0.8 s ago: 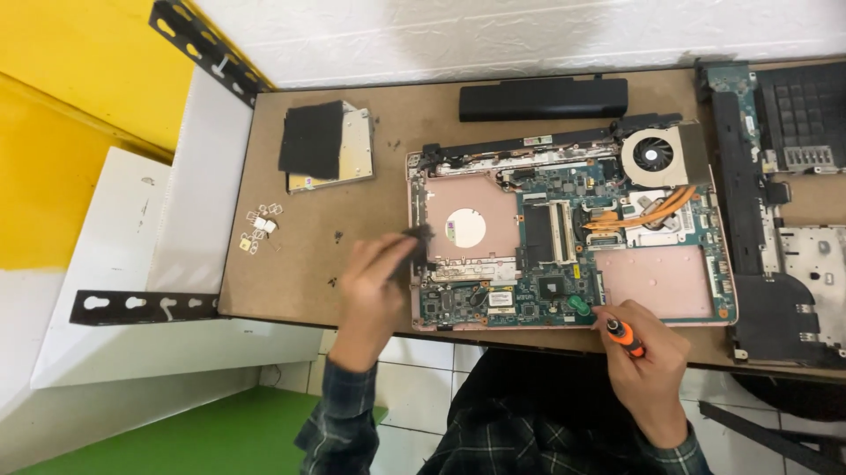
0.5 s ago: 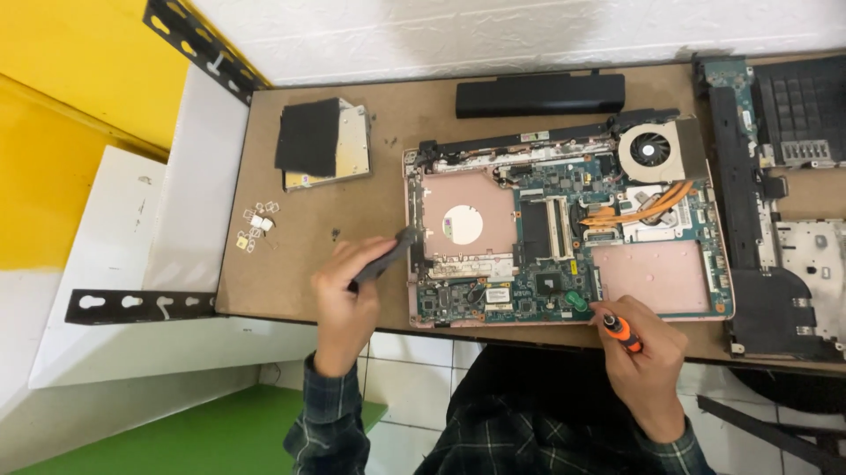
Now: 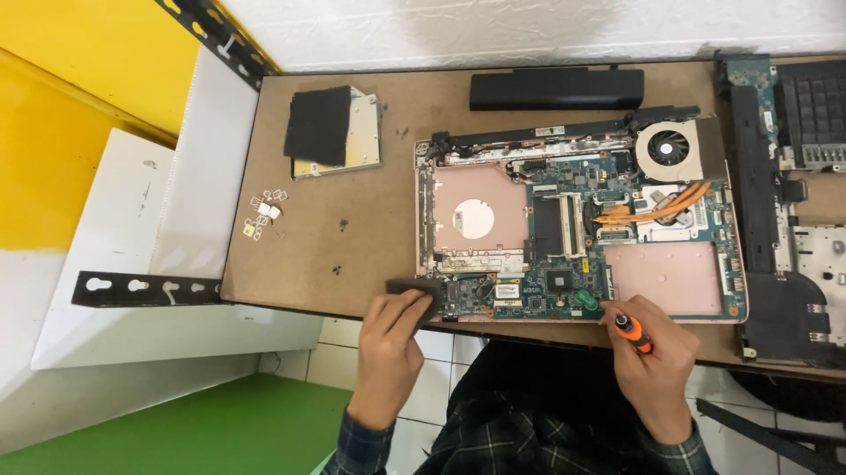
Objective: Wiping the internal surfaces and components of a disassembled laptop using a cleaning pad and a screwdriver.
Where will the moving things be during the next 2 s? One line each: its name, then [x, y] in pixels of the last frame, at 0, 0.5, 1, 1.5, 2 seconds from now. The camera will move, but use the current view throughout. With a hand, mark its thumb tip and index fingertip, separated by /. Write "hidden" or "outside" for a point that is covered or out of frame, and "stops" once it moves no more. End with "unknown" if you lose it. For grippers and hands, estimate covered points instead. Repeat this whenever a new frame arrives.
dark gray cleaning pad: [415, 294] [386, 307] [395, 357] [411, 354] [409, 347]
orange and black screwdriver: [631, 330] [638, 331] [717, 298] [683, 277] [679, 276]
left hand: [398, 327]/[425, 296] [385, 315]/[387, 292] [393, 344]/[404, 299] [408, 340]/[423, 297] [406, 334]/[422, 301]
right hand: [610, 310]/[606, 312] [615, 311]/[608, 325] [658, 312]/[628, 286] [642, 306]/[610, 275] [638, 308]/[607, 277]

